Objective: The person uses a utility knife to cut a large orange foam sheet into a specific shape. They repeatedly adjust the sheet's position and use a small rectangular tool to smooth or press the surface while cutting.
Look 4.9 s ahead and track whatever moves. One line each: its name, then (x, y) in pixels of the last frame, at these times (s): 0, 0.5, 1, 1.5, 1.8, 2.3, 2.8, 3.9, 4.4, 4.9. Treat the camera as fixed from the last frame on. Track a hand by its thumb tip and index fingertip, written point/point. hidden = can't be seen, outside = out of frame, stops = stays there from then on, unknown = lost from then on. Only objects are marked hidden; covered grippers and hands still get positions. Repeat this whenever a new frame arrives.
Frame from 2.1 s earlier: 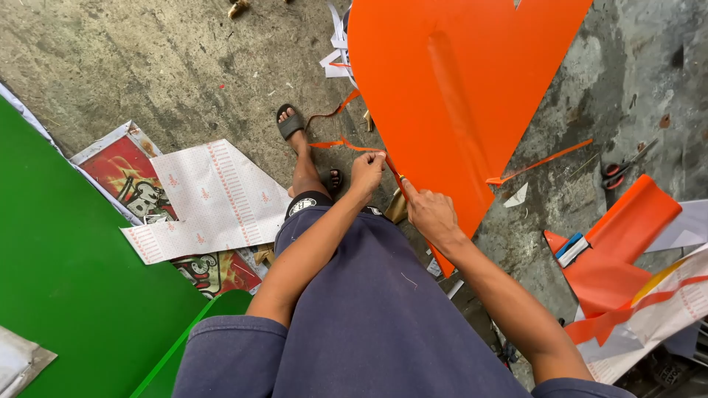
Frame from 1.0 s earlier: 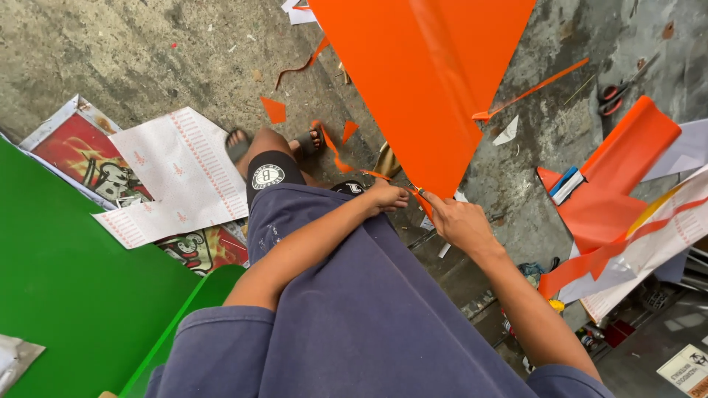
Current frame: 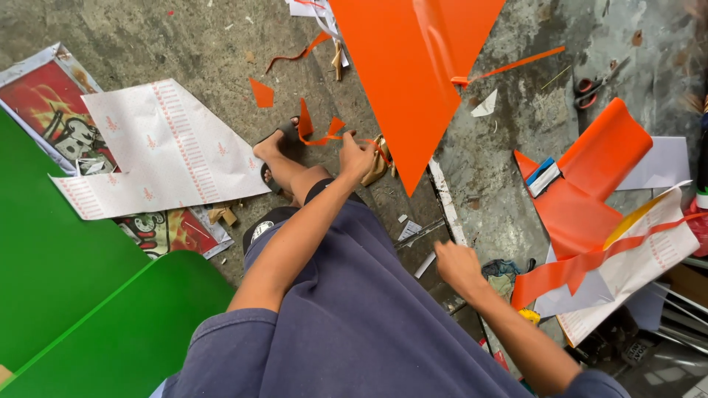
large orange R-shaped sheet: (420, 33) (420, 33) outside outside outside outside outside outside outside outside
yellow and black utility knife: (425, 202) (445, 238) (420, 159) (424, 152) (410, 128) (379, 150) (382, 155) (482, 123) stops
blue and white squeegee: (542, 177) (542, 177) (542, 177) (542, 177) (542, 177) (542, 177) (542, 177) (542, 177) (539, 170) outside
left hand: (375, 147)/(356, 133) (386, 126)/(379, 117) outside outside outside outside outside outside outside outside
right hand: (444, 255)/(440, 253) (445, 249)/(438, 235) (411, 169)/(410, 167) (413, 153)/(412, 155) (393, 112)/(387, 125) (382, 119)/(374, 139) (384, 130)/(375, 150) (517, 149)/(530, 157) (536, 174)/(536, 176) outside

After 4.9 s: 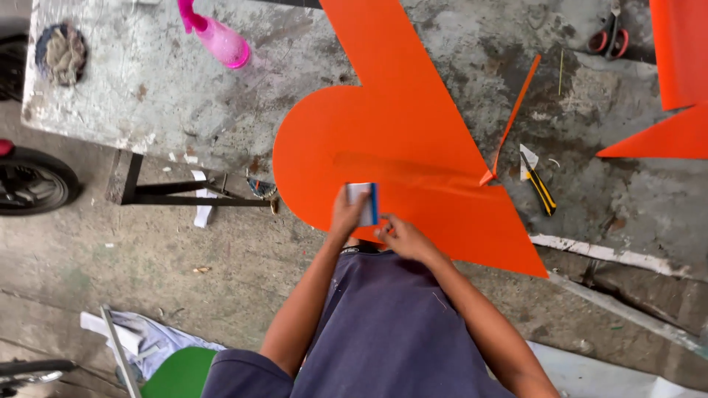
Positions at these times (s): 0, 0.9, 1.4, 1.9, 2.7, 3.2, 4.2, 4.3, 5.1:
large orange R-shaped sheet: (382, 155) (396, 154) (396, 154) (394, 152) (388, 153) (386, 155) (382, 150) (385, 151) (379, 143)
blue and white squeegee: (362, 203) (299, 159) (308, 157) (310, 159) (314, 162) (326, 165) (242, 145) stops
left hand: (368, 189)/(357, 194) (303, 150)/(284, 141) (315, 148)/(300, 137) (315, 152)/(299, 139) (318, 155)/(304, 145) (330, 159)/(317, 147) (245, 162)/(209, 162) (266, 188)/(238, 197) (279, 209)/(266, 180)
right hand: (379, 232)/(381, 217) (455, 252)/(454, 244) (449, 252)/(450, 243) (444, 249)/(448, 241) (440, 246)/(444, 239) (438, 248)/(443, 242) (497, 255)/(495, 251) (496, 253)/(499, 248) (505, 285)/(512, 272)

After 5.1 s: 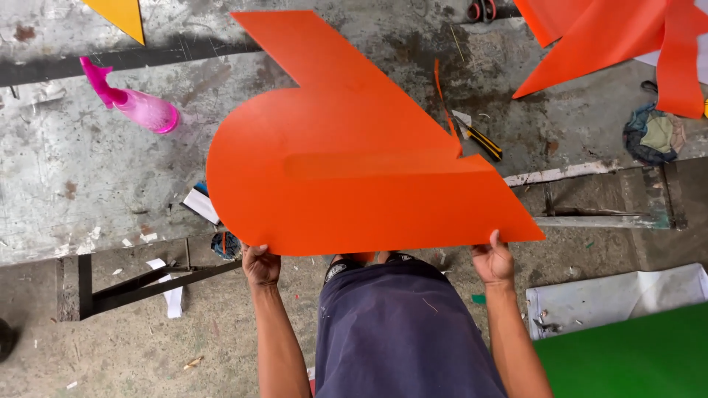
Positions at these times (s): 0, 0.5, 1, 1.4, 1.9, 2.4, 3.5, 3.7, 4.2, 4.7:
large orange R-shaped sheet: (337, 149) (363, 115) (364, 125) (358, 122) (332, 108) (337, 110) (325, 102) stops
blue and white squeegee: (201, 202) (201, 202) (201, 202) (201, 202) (201, 202) (201, 202) (207, 198) (218, 167) (286, 120) (285, 111)
left hand: (267, 245)/(243, 222) (242, 155)/(246, 129) (243, 126)/(248, 98) (254, 89)/(245, 81) (339, 270)/(335, 269) (346, 273)/(342, 270) (216, 196)/(189, 213) (227, 167)/(209, 170) (287, 120)/(276, 122) (276, 121)/(270, 107)
right hand: (496, 228)/(497, 215) (507, 279)/(480, 260) (450, 270)/(448, 258) (410, 255)/(413, 242) (366, 258)/(368, 242) (469, 140)/(482, 125) (473, 150)/(480, 142) stops

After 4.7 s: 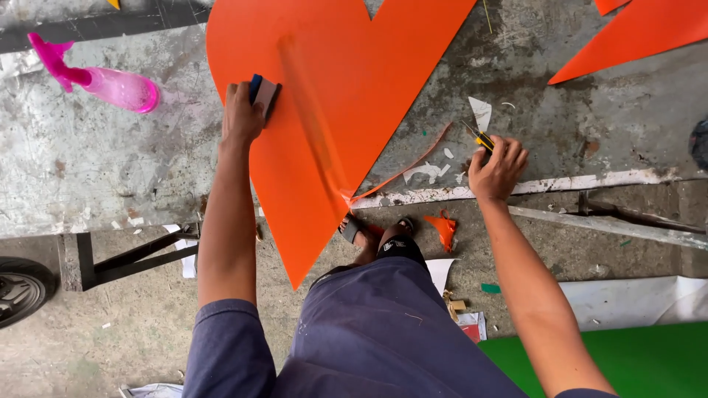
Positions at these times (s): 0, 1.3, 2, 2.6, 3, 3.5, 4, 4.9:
large orange R-shaped sheet: (315, 72) (315, 72) (315, 72) (315, 72) (326, 90) (314, 100) (313, 94) (326, 104)
yellow and black utility knife: (483, 142) (481, 143) (477, 143) (478, 144) (390, 221) (347, 253) (354, 243) (439, 132)
blue and white squeegee: (263, 97) (323, 212) (258, 294) (219, 175) stops
left hand: (259, 105)/(251, 89) (326, 221)/(317, 215) (265, 294)/(255, 297) (233, 206)/(211, 199) (285, 237)/(289, 238) (265, 242)/(266, 240) (267, 256)/(268, 253) (251, 287)/(241, 243)
right hand: (484, 149)/(493, 139) (481, 149)/(491, 140) (478, 151)/(488, 141) (482, 149)/(488, 143) (383, 222)/(393, 214) (348, 256)/(347, 248) (352, 250)/(352, 240) (413, 114)/(439, 110)

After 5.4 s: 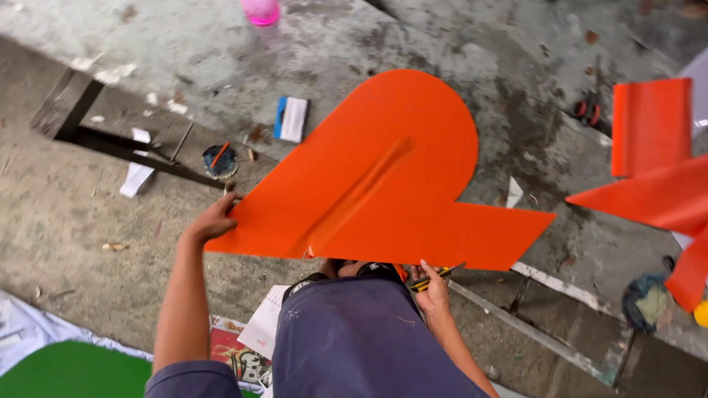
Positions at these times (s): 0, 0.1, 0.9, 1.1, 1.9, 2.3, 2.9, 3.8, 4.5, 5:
large orange R-shaped sheet: (382, 188) (382, 185) (379, 172) (376, 172) (376, 171) (373, 173) (367, 188) (347, 209) (340, 219) (332, 233)
yellow and black utility knife: (431, 279) (435, 283) (314, 230) (312, 229) (312, 233) (329, 215) (340, 198) (343, 204) (354, 182) (340, 187)
left hand: (234, 226)/(249, 198) (239, 213)/(245, 193) (318, 234)/(321, 235) (315, 236)/(318, 235) (316, 238)/(320, 237) (315, 240)/(317, 241) (304, 255)/(307, 256) (292, 290)/(296, 288) (289, 303)/(291, 300) (287, 331)/(289, 328)
right hand: (422, 259)/(432, 269) (423, 264)/(431, 272) (323, 224)/(314, 227) (321, 221)/(312, 228) (319, 226)/(316, 231) (339, 204)/(335, 210) (348, 193)/(340, 198) (350, 196)/(344, 204) (362, 174)/(355, 182) (344, 179)/(340, 188)

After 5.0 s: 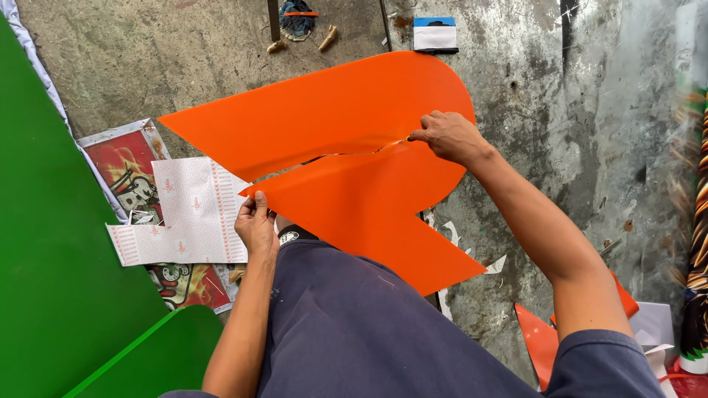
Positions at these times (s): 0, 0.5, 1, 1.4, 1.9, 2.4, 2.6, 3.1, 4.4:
large orange R-shaped sheet: (360, 164) (353, 163) (362, 166) (387, 166) (404, 164) (399, 165) (397, 165) (403, 161) (401, 160)
yellow and black utility knife: (415, 137) (441, 117) (429, 195) (458, 205) (484, 175) (467, 127) (458, 127) (392, 143) (325, 158)
left hand: (259, 193)/(259, 193) (250, 201)/(252, 201) (252, 191)/(252, 193) (278, 172)/(276, 173) (332, 184)/(325, 181) (337, 192)/(331, 182) (338, 192)/(332, 184) (336, 194)/(330, 185) (333, 194)/(331, 195)
right hand: (427, 134)/(413, 139) (445, 123)/(444, 117) (410, 210)/(419, 211) (433, 217)/(445, 215) (464, 185)/(477, 188) (445, 151)/(461, 145) (440, 151)/(455, 145) (383, 163)/(393, 157) (327, 180)/(336, 167)

